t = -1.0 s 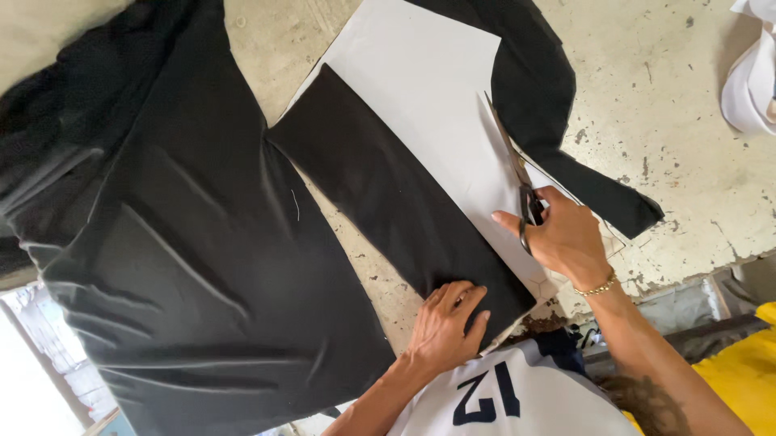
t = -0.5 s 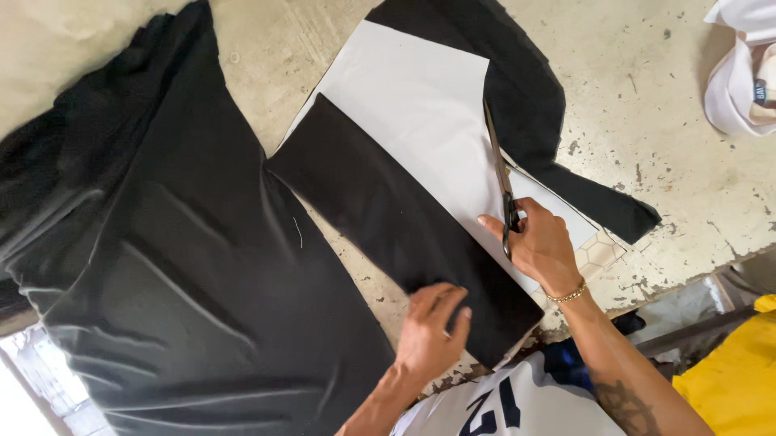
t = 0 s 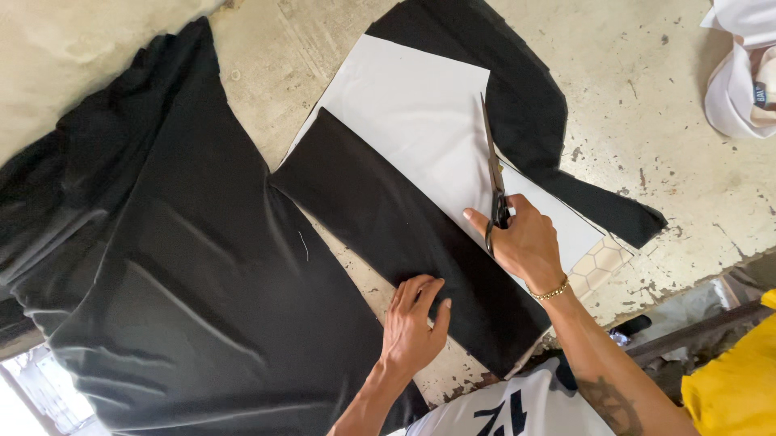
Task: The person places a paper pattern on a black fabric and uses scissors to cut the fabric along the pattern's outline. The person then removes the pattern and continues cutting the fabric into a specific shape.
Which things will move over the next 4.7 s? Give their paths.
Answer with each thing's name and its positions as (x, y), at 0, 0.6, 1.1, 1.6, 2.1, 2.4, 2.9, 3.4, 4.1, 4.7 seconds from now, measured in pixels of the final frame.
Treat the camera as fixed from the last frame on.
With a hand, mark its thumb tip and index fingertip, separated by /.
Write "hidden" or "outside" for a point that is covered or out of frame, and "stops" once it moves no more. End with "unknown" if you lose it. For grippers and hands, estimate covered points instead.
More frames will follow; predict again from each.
black-handled scissors: (496, 176) (487, 164) (479, 154) (472, 144) (475, 134) (476, 134) (559, 110) (545, 84) (536, 84) (508, 78)
left hand: (446, 300)/(443, 281) (444, 302)/(442, 282) (444, 301)/(442, 281) (446, 300)/(442, 282) (447, 300)/(443, 282) (456, 296)/(450, 277) (490, 293)/(464, 259) (494, 284)/(467, 257) (576, 215)/(548, 175) (575, 217)/(546, 182)
right hand: (469, 212)/(504, 211) (456, 197)/(481, 206) (452, 179)/(464, 196) (443, 157)/(456, 179) (450, 147)/(467, 176) (453, 150)/(467, 176) (579, 141)/(582, 152) (568, 109)/(569, 117) (561, 121)/(574, 116) (532, 111)/(546, 108)

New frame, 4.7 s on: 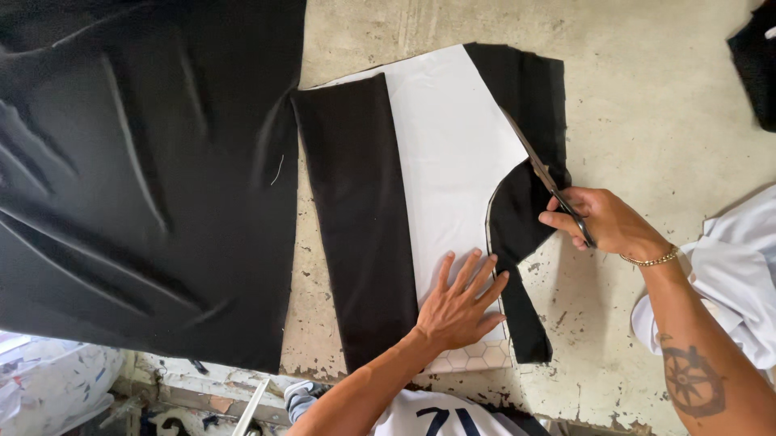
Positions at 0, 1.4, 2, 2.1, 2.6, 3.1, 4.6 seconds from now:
black-handled scissors: (546, 179) (516, 132) (498, 110) (497, 108) (567, 131) (576, 427) (633, 352)
curved black fabric offcut: (524, 206) (524, 206) (524, 206) (524, 206) (552, 233) (601, 420) hidden
white paper pattern: (446, 194) (446, 194) (446, 194) (446, 194) (446, 194) (446, 194) (477, 282)
folded black fabric strip: (359, 224) (359, 224) (359, 224) (359, 224) (359, 224) (359, 224) (389, 274)
left hand: (506, 315)/(508, 275) (501, 314)/(503, 274) (500, 316)/(501, 275) (499, 317)/(501, 276) (516, 343)/(521, 301) (518, 386)/(523, 353) (447, 269)/(422, 233)
right hand: (542, 217)/(552, 223) (507, 169)/(526, 170) (492, 150)/(509, 153) (491, 146)/(508, 150) (545, 168)/(559, 173) outside/(558, 435) (531, 223)/(557, 192)

